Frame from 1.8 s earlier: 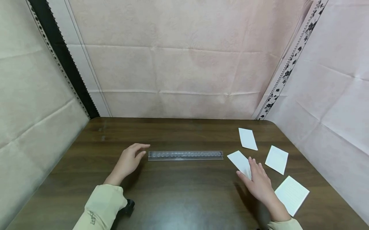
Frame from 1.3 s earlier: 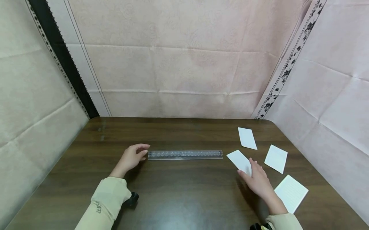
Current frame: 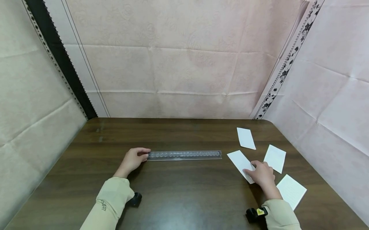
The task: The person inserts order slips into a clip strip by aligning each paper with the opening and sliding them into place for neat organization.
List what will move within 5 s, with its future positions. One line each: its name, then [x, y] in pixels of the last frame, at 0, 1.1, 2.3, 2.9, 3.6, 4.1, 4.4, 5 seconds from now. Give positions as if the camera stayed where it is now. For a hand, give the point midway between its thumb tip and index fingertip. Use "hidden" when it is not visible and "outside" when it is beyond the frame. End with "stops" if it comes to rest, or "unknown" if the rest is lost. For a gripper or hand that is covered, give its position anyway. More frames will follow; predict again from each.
white paper order slip: [243, 165] [246, 166] [242, 159] [238, 159] [233, 160] [230, 159] stops
right hand: [247, 167] [248, 169] [242, 162] [239, 163] [235, 163] [233, 163] stops

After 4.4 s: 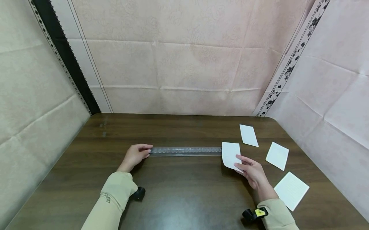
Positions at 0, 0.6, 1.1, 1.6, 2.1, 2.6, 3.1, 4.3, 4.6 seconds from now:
white paper order slip: [232, 157] [231, 156] [228, 157] [225, 157] [223, 157] [220, 157] [218, 156] [214, 157] [213, 157]
right hand: [234, 159] [233, 160] [231, 160] [228, 160] [226, 161] [224, 160] [221, 160] [216, 160] [216, 160]

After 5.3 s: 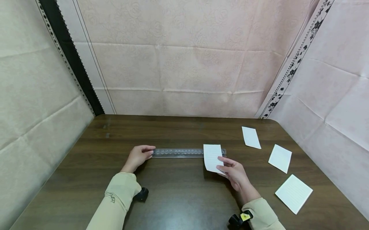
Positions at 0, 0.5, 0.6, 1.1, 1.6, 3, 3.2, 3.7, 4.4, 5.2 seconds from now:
white paper order slip: [213, 159] [212, 160] [211, 160] [209, 159] [207, 160] [203, 159] [202, 158] [200, 159] [197, 160] [192, 160]
right hand: [216, 162] [214, 162] [214, 162] [212, 162] [210, 163] [205, 162] [204, 162] [201, 163] [199, 163] [194, 164]

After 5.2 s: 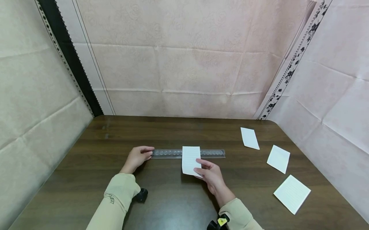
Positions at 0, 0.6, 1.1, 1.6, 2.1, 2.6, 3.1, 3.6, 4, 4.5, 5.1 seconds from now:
white paper order slip: [191, 161] [188, 161] [186, 162] [184, 163] [182, 163] [180, 164] [178, 164] [175, 165] [174, 165] [172, 166] [168, 166]
right hand: [194, 164] [190, 165] [188, 166] [186, 166] [183, 167] [182, 168] [180, 168] [177, 169] [176, 169] [174, 170] [170, 171]

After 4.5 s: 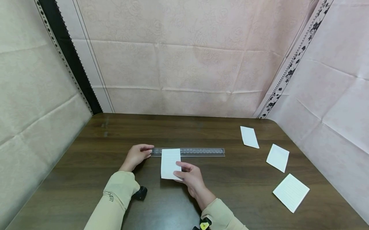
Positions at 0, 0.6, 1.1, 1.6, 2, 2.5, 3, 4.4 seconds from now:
white paper order slip: [171, 164] [168, 165] [166, 166] [164, 167] [162, 167] [160, 168] [160, 167] [160, 162]

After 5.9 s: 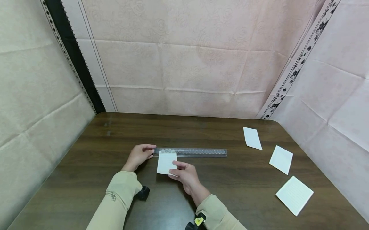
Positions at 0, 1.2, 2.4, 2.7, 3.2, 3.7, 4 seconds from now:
white paper order slip: [167, 162] [171, 162] [174, 161] [175, 162] [177, 161] stops
right hand: [169, 167] [172, 167] [176, 167] [177, 167] [179, 167] stops

